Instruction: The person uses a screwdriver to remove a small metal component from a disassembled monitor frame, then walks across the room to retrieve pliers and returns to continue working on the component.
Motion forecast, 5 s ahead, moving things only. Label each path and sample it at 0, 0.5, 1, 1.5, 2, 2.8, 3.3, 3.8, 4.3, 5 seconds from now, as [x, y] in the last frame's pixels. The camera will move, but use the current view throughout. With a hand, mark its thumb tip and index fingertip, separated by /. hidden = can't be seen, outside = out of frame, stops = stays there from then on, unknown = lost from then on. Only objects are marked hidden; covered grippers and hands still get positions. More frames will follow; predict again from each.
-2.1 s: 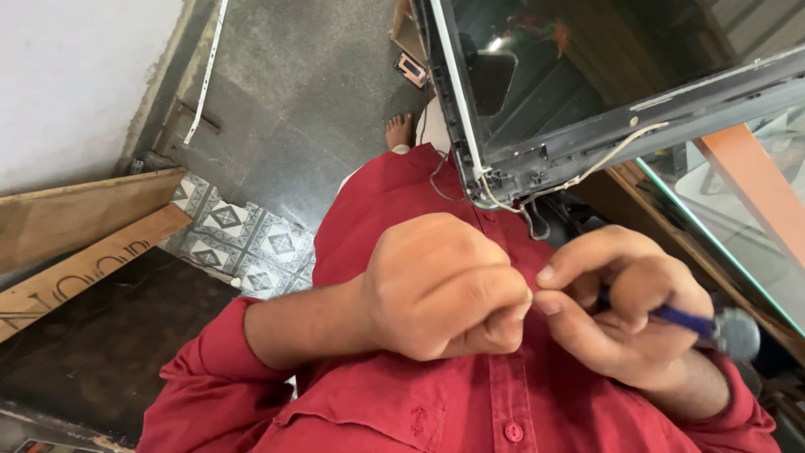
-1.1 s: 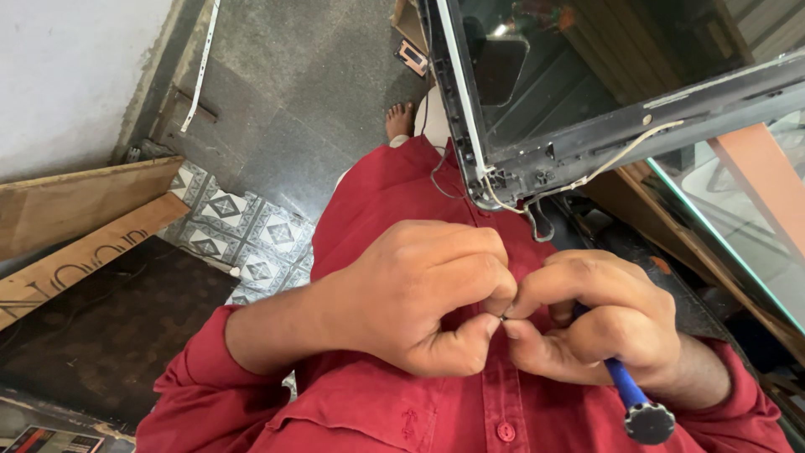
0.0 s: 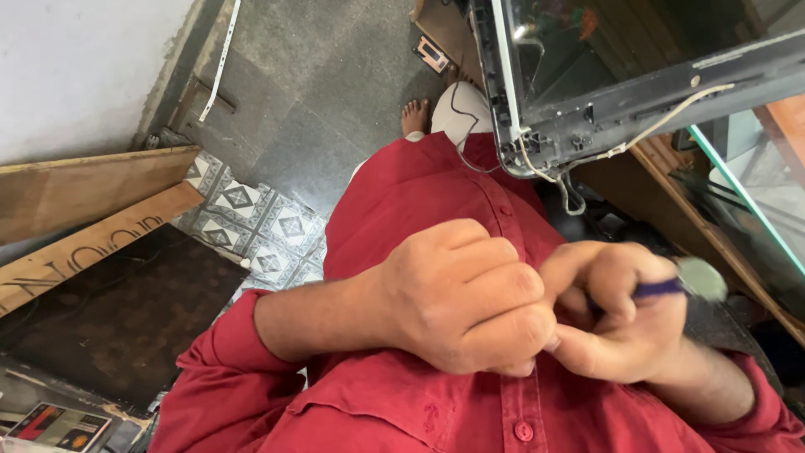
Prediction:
blue precision screwdriver: [646, 289] [645, 295] [690, 282] [698, 283] [789, 325] outside outside outside [752, 218] [626, 184]
tiny brass threaded insert: hidden hidden [581, 318] [605, 335] [650, 357] outside outside hidden hidden hidden
tiny silver screw: hidden hidden hidden [465, 317] [516, 369] hidden hidden hidden hidden hidden
left hand: [542, 343]/[522, 315] [533, 307]/[498, 325] [499, 339]/[479, 324] [443, 313]/[439, 307] [513, 354]/[495, 356] outside outside [695, 319]/[753, 313] [499, 133]/[462, 102] [505, 122]/[474, 162]
right hand: [551, 336]/[618, 308] [542, 329]/[615, 314] [584, 339]/[648, 313] [613, 358]/[660, 325] [675, 382]/[732, 360] outside outside [677, 289]/[789, 280] [599, 178]/[702, 208] [544, 155]/[608, 180]

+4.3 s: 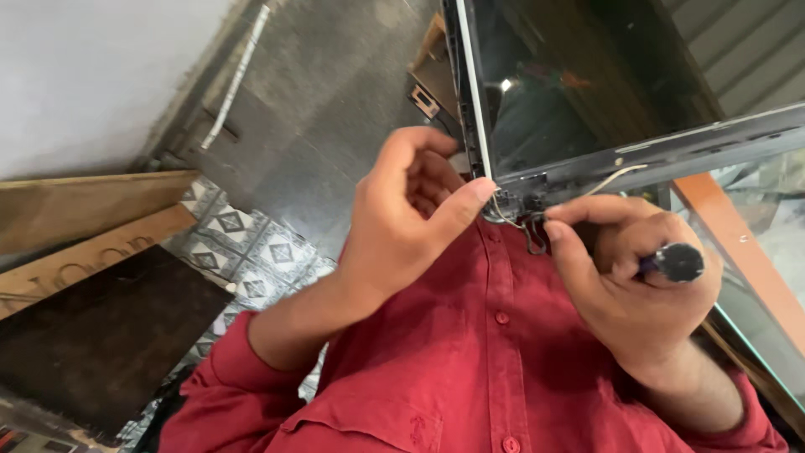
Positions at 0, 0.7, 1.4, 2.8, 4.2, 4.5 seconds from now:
blue precision screwdriver: [654, 264] [566, 236] [623, 241] [644, 319] [590, 267] [590, 267]
left hand: [477, 192]/[450, 166] [482, 183]/[459, 210] [483, 184]/[460, 211] [488, 214]/[478, 217] [484, 209]/[484, 208] [486, 210]/[483, 208]
right hand: [552, 228]/[621, 255] [511, 208]/[554, 232] [532, 218]/[583, 228] [725, 385]/[668, 322] [539, 275]/[552, 245] [540, 278]/[554, 247]

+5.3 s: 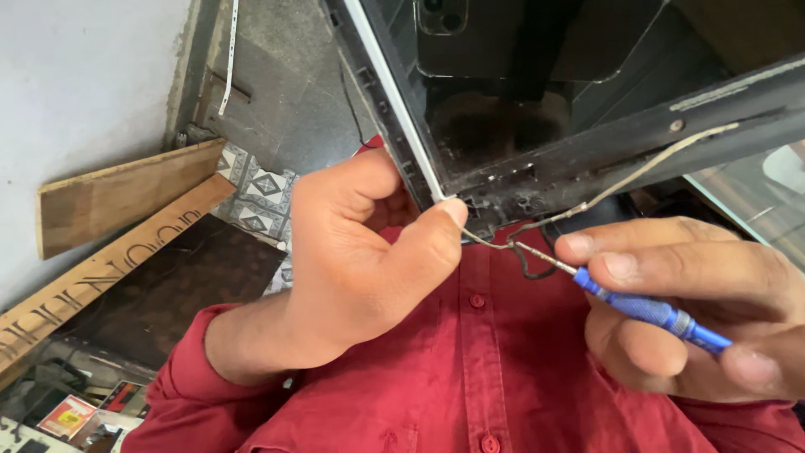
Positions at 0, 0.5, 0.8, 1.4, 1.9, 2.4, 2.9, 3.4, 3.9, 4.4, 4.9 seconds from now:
blue precision screwdriver: [660, 316] [661, 330] [664, 341] [666, 351] outside outside outside outside outside outside outside
left hand: [457, 212]/[443, 219] [446, 207]/[440, 216] [442, 208]/[450, 209] [442, 218]/[454, 202] [346, 190]/[399, 231] [369, 221]/[383, 205] outside outside outside outside outside
right hand: [612, 327]/[662, 292] [620, 344]/[668, 315] [632, 363]/[683, 325] [617, 347]/[635, 300] outside outside outside outside outside outside outside

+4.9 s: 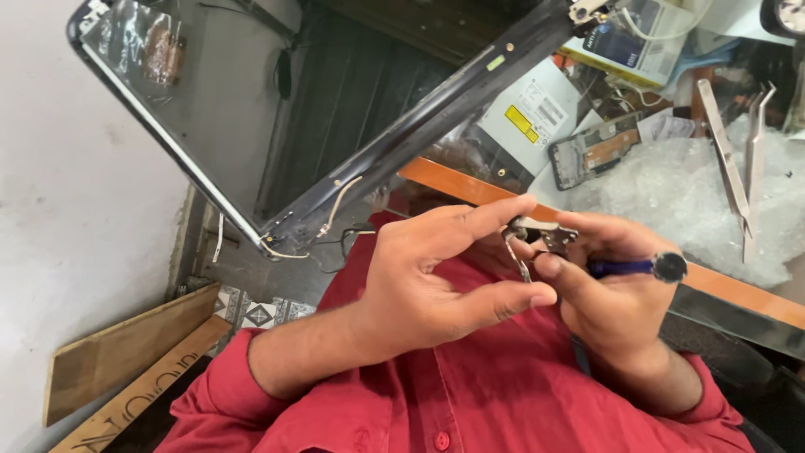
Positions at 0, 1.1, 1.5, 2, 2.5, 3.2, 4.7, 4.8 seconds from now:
blue precision screwdriver: [619, 268] [541, 260] [549, 268] [516, 255] [492, 263] [499, 263] [460, 352] [473, 336]
metal laptop hinge: [535, 239] [488, 195] [497, 194] [464, 229] [442, 242] [422, 255] [427, 302] [441, 290]
left hand: [538, 301]/[526, 197] [463, 225]/[454, 171] [464, 224]/[465, 168] [406, 220]/[446, 200] [387, 263]/[402, 216] [351, 280]/[329, 248] [347, 289]/[403, 269] [384, 286]/[414, 245]
right hand: [540, 253]/[558, 235] [508, 202]/[498, 184] [503, 201]/[505, 188] [456, 273]/[474, 192] [425, 300]/[431, 205] [437, 282]/[448, 264] [383, 338]/[418, 293] [403, 330]/[427, 282]

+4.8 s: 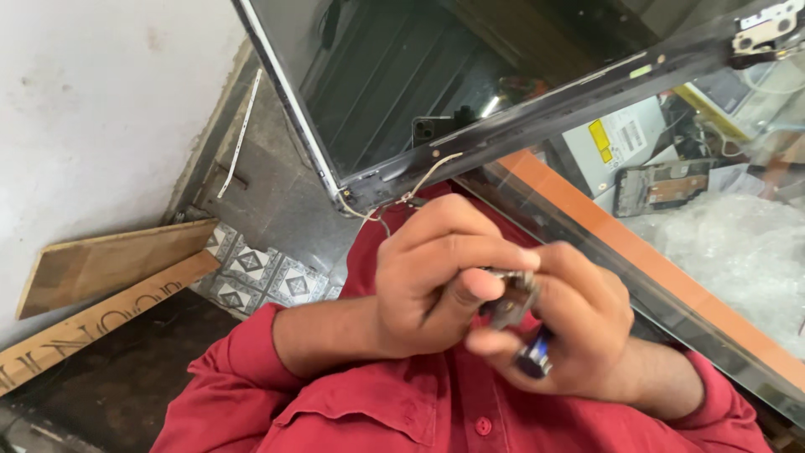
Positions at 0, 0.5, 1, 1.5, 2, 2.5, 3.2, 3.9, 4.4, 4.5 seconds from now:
blue precision screwdriver: [538, 349] [574, 289] [569, 295] [563, 265] [626, 224] [607, 170] [610, 202] stops
metal laptop hinge: [511, 294] [591, 242] [599, 243] [573, 244] [530, 234] [515, 247] [485, 277] [429, 330] [423, 358] [425, 354]
left hand: [504, 283]/[530, 248] [526, 247]/[554, 213] [548, 262]/[553, 236] [531, 273]/[530, 246] [482, 226]/[502, 234] [474, 246]/[493, 247] [475, 296]/[478, 280] [429, 350]/[426, 328] [430, 373]/[423, 352] [432, 366]/[426, 350]
right hand: [477, 326]/[510, 284] [588, 237]/[600, 284] [585, 233]/[595, 287] [567, 251]/[563, 299] [618, 224]/[621, 152] [606, 188]/[608, 168] [490, 303]/[493, 255] [433, 346]/[444, 321] [429, 356]/[450, 350] [435, 347]/[454, 350]

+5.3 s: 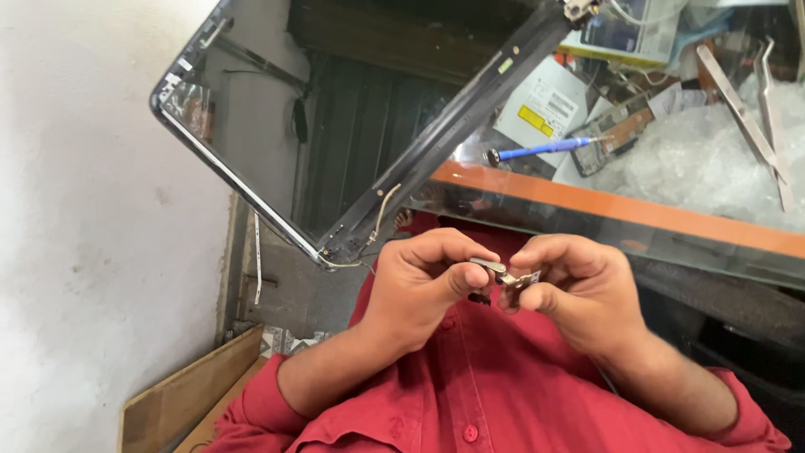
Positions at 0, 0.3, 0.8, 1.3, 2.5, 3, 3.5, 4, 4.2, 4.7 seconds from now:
metal laptop hinge: [506, 278] [508, 261] [522, 252] [513, 285] [452, 289] [458, 345] [472, 326] [530, 360] [493, 395] outside
left hand: [484, 270]/[492, 261] [490, 252]/[502, 248] [499, 248]/[512, 241] [490, 272]/[510, 278] [444, 266]/[438, 263] [462, 354]/[455, 329] [470, 322]/[472, 311] [535, 350]/[532, 346] [493, 390]/[495, 389] outside
right hand: [531, 298]/[523, 264] [537, 266]/[527, 262] [556, 258]/[541, 250] [545, 262]/[505, 219] [463, 290]/[493, 279] [480, 355]/[477, 345] [491, 330]/[480, 318] [554, 381]/[538, 361] [517, 418]/[503, 399] outside

